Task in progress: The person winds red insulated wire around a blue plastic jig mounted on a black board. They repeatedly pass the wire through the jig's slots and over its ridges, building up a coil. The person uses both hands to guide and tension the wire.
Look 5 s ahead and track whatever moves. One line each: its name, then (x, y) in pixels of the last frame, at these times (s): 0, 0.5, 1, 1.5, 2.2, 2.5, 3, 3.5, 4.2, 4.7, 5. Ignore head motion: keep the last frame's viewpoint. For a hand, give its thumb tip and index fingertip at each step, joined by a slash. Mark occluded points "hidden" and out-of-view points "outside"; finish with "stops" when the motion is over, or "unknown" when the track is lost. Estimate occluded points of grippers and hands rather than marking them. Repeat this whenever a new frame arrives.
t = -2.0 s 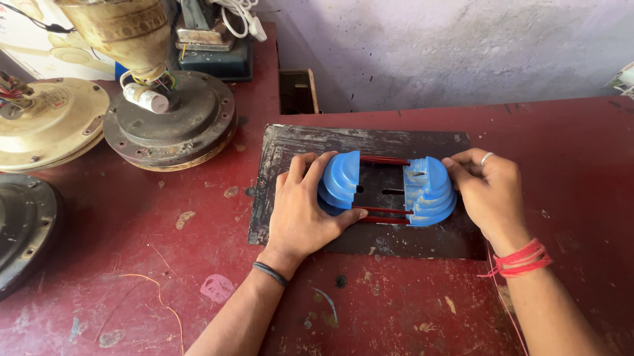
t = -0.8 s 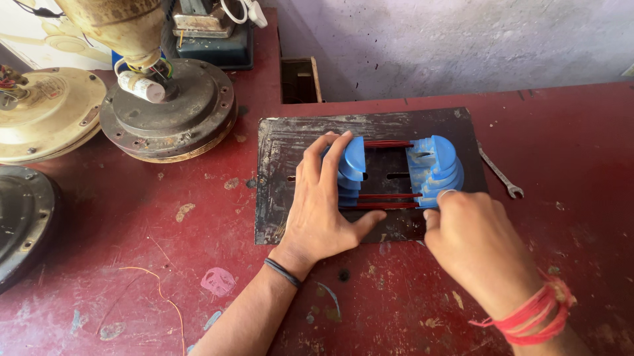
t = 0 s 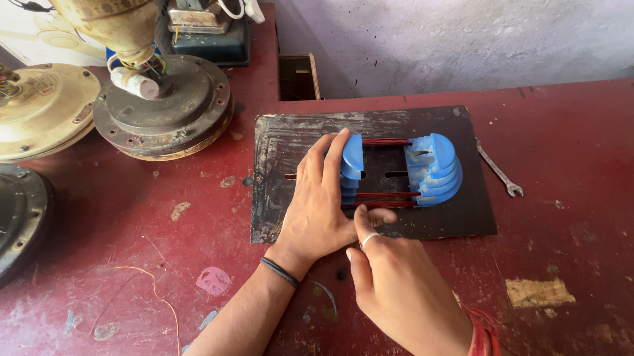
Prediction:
blue winding jig on black board: (382, 173) (384, 173) (382, 175) (385, 180) (386, 182) (384, 183) (385, 185) (390, 186) (382, 186) stops
red insulated wire: (382, 197) (351, 236) (364, 225) (345, 269) (401, 168) (407, 193) (417, 143) (395, 154) (390, 153) (383, 153) (383, 154)
left hand: (388, 216)/(341, 131) (362, 201)/(343, 131) (335, 199)/(342, 144) (316, 194)/(340, 145) (319, 161)/(322, 147) (318, 158)/(320, 148) (322, 152)/(318, 148) (318, 154)/(312, 155) (315, 148)/(309, 158) (313, 153)/(317, 147) (307, 158)/(322, 145)
right hand: (352, 251)/(358, 211) (345, 247)/(343, 205) (375, 249)/(374, 252) (488, 295)/(430, 289) (497, 156)/(493, 156) (498, 208)/(490, 201) (473, 138)/(476, 142) (456, 147)/(459, 151) (450, 152)/(450, 156) (453, 163)/(456, 172) (459, 170)/(461, 178)

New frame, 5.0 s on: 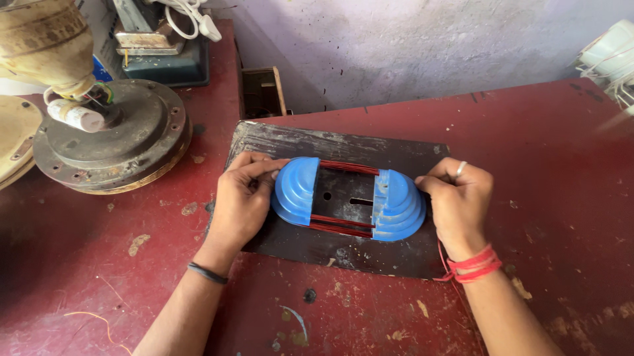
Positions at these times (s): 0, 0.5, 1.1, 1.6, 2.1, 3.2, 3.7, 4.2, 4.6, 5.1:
blue winding jig on black board: (346, 199) (349, 198) (355, 210) (355, 226) (357, 208) (344, 206) (336, 198) (334, 169) stops
red insulated wire: (349, 167) (444, 253) (451, 266) (354, 194) (362, 234) (342, 234) (335, 229) (345, 198) stops
left hand: (273, 175)/(288, 162) (272, 188)/(299, 152) (332, 236)/(301, 168) (339, 256)/(299, 191) (340, 240)/(294, 173) (309, 230)/(278, 176) (292, 248)/(270, 165) (313, 239)/(269, 171) (336, 250)/(267, 173) (310, 233)/(265, 167)
right hand: (422, 178)/(424, 187) (430, 186)/(434, 194) (435, 189)/(439, 199) (424, 189)/(428, 202) (434, 211)/(431, 202) (337, 266)/(343, 246) (339, 255)/(347, 226) (355, 236)/(362, 213) (306, 276)/(312, 245) (286, 325)/(288, 278)

